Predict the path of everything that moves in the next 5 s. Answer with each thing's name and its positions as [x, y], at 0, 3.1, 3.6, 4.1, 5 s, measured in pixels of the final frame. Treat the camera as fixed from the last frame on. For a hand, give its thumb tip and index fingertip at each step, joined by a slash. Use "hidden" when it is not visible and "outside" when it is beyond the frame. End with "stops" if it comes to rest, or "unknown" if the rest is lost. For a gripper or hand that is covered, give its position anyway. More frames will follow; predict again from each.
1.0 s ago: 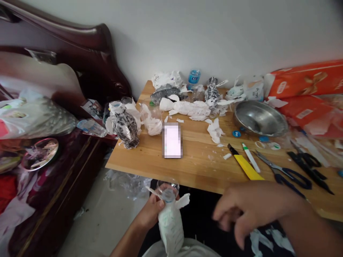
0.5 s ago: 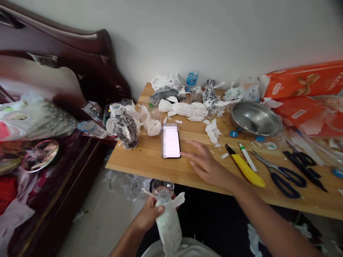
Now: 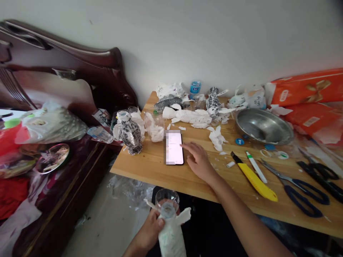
white paper-covered plastic bottle with wings: [171, 234] outside [183, 254] [179, 250] [168, 235]
left hand: [161, 220]/[176, 210] [191, 220]/[195, 217] [188, 224]/[191, 210] [183, 205]/[188, 210] [166, 217]/[177, 209]

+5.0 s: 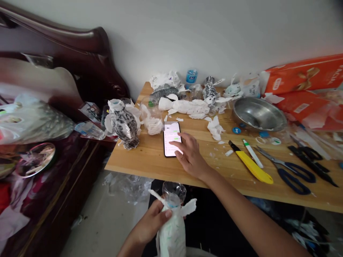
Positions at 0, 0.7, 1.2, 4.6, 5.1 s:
left hand: [169, 211]/[178, 201] [167, 201]/[175, 196] [165, 220]/[181, 210] unknown
right hand: [176, 152]/[170, 144] [171, 155]/[166, 148] [174, 165]/[166, 154] [184, 165]/[175, 157] [182, 155]/[178, 144]

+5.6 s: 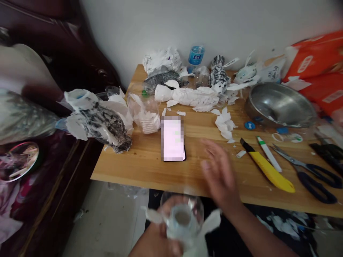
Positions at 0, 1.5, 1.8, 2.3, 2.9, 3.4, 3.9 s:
smartphone: [173, 140] [183, 149] [221, 188] [244, 210] [251, 221] [245, 217] [259, 234]
right hand: [205, 163]/[204, 145] [194, 152]/[185, 143] [273, 256]/[246, 190] outside/[277, 217] outside/[278, 221] outside/[280, 224] unknown

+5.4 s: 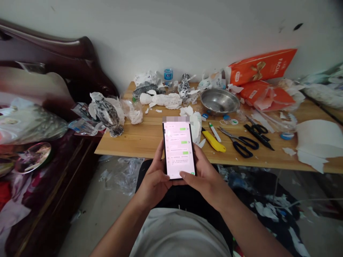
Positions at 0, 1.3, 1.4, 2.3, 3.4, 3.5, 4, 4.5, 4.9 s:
smartphone: [178, 150] [180, 153] [180, 153] [175, 153] [172, 156] [173, 154] [176, 156] [175, 157] [178, 157]
left hand: [171, 179]/[166, 139] [178, 171]/[164, 142] [177, 170]/[164, 142] [171, 179]/[158, 144] [167, 183]/[159, 143] [167, 185]/[159, 143] [177, 178]/[159, 145] [172, 165]/[160, 145] [175, 182]/[162, 146]
right hand: [179, 171]/[183, 140] [188, 161]/[184, 144] [189, 159]/[184, 144] [178, 173]/[182, 144] [175, 180]/[178, 145] [174, 176]/[179, 145] [183, 169]/[180, 147] [184, 168]/[180, 148] [181, 164]/[181, 149]

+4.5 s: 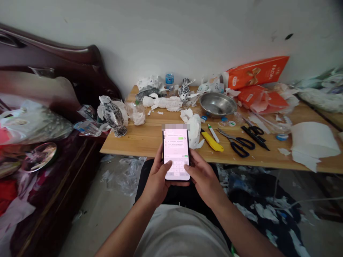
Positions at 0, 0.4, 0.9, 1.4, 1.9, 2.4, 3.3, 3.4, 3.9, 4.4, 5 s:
smartphone: [176, 154] [179, 155] [177, 155] [177, 154] [177, 154] [175, 154] [171, 161] [168, 163] [163, 157] [163, 158] [155, 141]
left hand: [174, 162]/[162, 145] [177, 176]/[164, 145] [176, 176]/[165, 143] [177, 175]/[164, 144] [172, 177]/[164, 144] [171, 175]/[163, 143] [162, 167]/[160, 151] [162, 170]/[159, 154] [157, 165]/[154, 149] [158, 170]/[153, 150] [152, 143]/[145, 135]
right hand: [185, 163]/[181, 147] [182, 160]/[182, 148] [188, 161]/[182, 147] [189, 159]/[183, 146] [187, 160]/[182, 146] [184, 168]/[181, 146] [179, 164]/[175, 151] [179, 164]/[173, 156] [171, 165]/[171, 151] [171, 176]/[171, 155] [182, 143]/[196, 128]

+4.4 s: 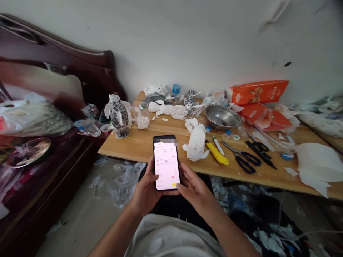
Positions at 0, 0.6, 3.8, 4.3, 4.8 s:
smartphone: [167, 163] [158, 145] [159, 139] stops
white paper-covered plastic bottle with wings: [197, 141] [194, 138] [168, 159] [166, 162] [158, 162]
left hand: [161, 176]/[155, 154] [155, 146]/[149, 138] [167, 159]/[175, 163] [162, 161]/[172, 165] [163, 158]/[171, 186]
right hand: [175, 184]/[175, 161] [186, 151]/[202, 136] [198, 183]/[185, 176] unknown

